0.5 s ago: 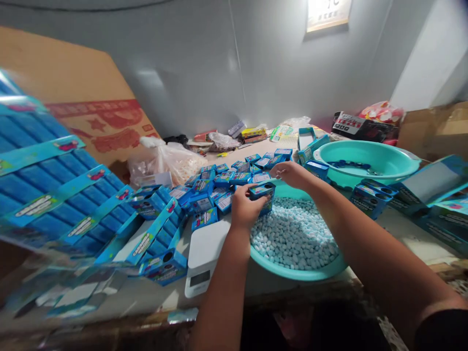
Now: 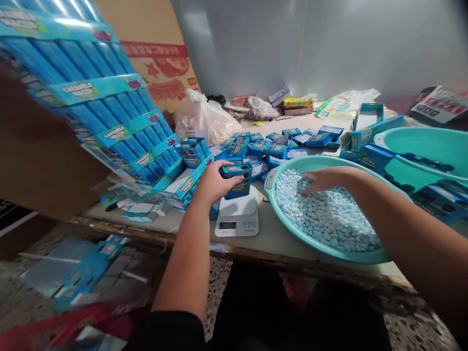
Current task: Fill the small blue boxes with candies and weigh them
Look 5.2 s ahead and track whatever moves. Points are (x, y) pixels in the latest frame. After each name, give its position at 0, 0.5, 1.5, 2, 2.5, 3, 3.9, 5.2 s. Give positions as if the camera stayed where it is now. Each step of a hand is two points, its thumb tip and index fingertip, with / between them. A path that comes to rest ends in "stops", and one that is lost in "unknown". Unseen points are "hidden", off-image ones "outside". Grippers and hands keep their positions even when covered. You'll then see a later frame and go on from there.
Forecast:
small blue candy box: (236, 180) (235, 189) (235, 189) (268, 177) (266, 175) (230, 192) stops
left hand: (242, 177)/(234, 166) (170, 198)/(174, 196) (205, 215)/(204, 212) (262, 180)/(272, 167) (264, 179)/(270, 165) (231, 195)/(226, 178) (188, 215)/(187, 215) (189, 215)/(190, 215)
right hand: (303, 195)/(301, 184) (311, 192)/(306, 189) (295, 173)/(296, 177) (300, 174)/(292, 176) (297, 177)/(295, 180) (290, 188)/(294, 182) (299, 184)/(297, 186) (272, 163)/(273, 167)

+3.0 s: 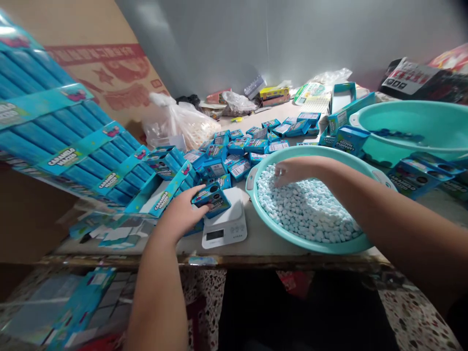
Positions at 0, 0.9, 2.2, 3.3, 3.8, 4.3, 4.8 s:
small blue candy box: (211, 200) (211, 200) (211, 200) (211, 200) (211, 200) (211, 200) (154, 169)
left hand: (212, 204)/(206, 187) (171, 233)/(170, 232) (171, 233)/(174, 232) (170, 235)/(172, 234) (168, 235)/(168, 235) (198, 216)/(169, 208) (176, 172)/(159, 159)
right hand: (274, 186)/(278, 178) (281, 179)/(281, 182) (250, 163)/(252, 167) unknown

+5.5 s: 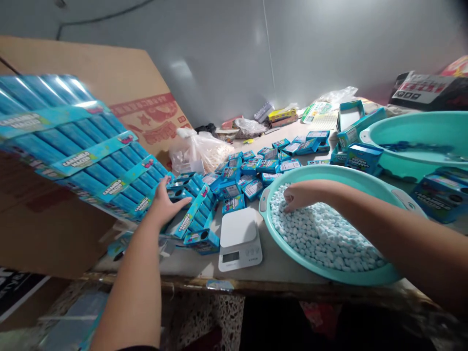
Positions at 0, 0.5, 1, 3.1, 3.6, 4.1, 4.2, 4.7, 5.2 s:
small blue candy box: (203, 241) (203, 241) (202, 222) (225, 220) (225, 220) (225, 220) (225, 220) (235, 199) (283, 182)
left hand: (191, 198)/(168, 177) (212, 212)/(205, 194) (208, 229)/(208, 210) unknown
right hand: (286, 212)/(293, 207) (286, 209)/(293, 207) (284, 209)/(291, 205) (286, 215)/(280, 217) (290, 218)/(281, 221) (288, 216)/(278, 210) (287, 214)/(277, 211) (297, 226)/(289, 219) (318, 191)/(317, 194)

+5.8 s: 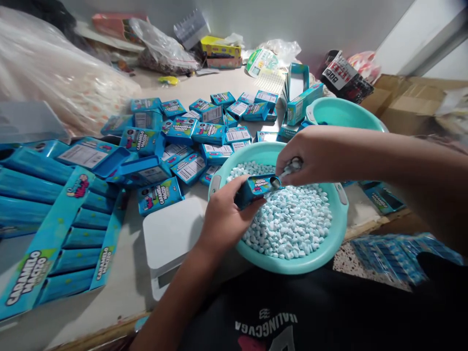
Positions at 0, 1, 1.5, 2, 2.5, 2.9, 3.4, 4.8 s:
small blue candy box: (257, 190) (258, 190) (256, 186) (258, 188) (256, 189) (257, 189) (241, 186) (150, 221)
handful of pale blue candies: (290, 168) (280, 174) hidden hidden hidden hidden hidden hidden
left hand: (264, 198)/(255, 179) (264, 198)/(254, 182) (261, 197)/(249, 180) (261, 197)/(249, 181) (262, 198)/(252, 182) (263, 199)/(252, 181) (245, 199)/(226, 182) (52, 255)/(117, 220)
right hand: (282, 181)/(279, 177) (285, 188)/(268, 180) (293, 203)/(285, 185) (291, 192)/(291, 192) (279, 185)/(265, 175) (282, 181)/(268, 173) (287, 172)/(270, 159) (277, 193)/(281, 188)

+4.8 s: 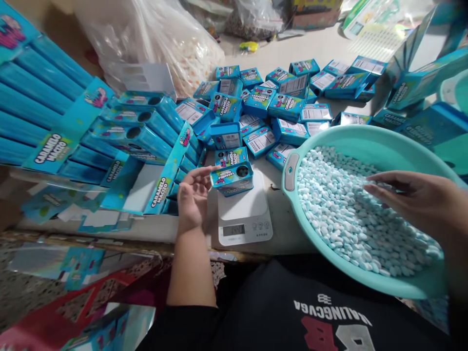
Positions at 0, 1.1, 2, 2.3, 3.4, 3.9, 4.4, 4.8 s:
left hand: (182, 182)/(211, 170) (186, 180)/(210, 174) (183, 181)/(200, 164) (184, 180)/(202, 165) (181, 175)/(206, 172) (176, 176)/(203, 174) (174, 176)/(203, 174) (178, 174)/(207, 173)
right hand: (365, 190)/(367, 187) (337, 159)/(328, 157) (250, 165)/(233, 172) (307, 155)/(299, 162) (329, 196)/(332, 202) (255, 168)/(255, 170) (243, 167)/(239, 160) (335, 198)/(325, 188)

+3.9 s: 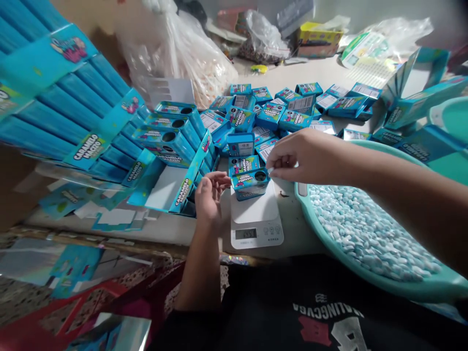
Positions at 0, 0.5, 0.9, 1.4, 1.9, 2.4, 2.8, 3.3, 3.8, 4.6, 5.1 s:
left hand: (204, 177)/(224, 177) (202, 177)/(223, 177) (203, 175)/(225, 177) (207, 175)/(227, 176) (208, 175)/(227, 176) (210, 175)/(228, 177) (210, 175)/(226, 177) (210, 175)/(227, 177) (211, 174)/(228, 177) (213, 173)/(229, 176) (221, 175)/(228, 180)
right hand: (275, 172)/(274, 175) (266, 171)/(260, 165) (344, 204)/(334, 195) (343, 206)/(341, 206) (343, 207)/(341, 205) (345, 201)/(343, 200) (336, 183)/(334, 184) (276, 172)/(275, 175) (280, 169)/(281, 175) (349, 198)/(345, 195) (348, 197)/(346, 198)

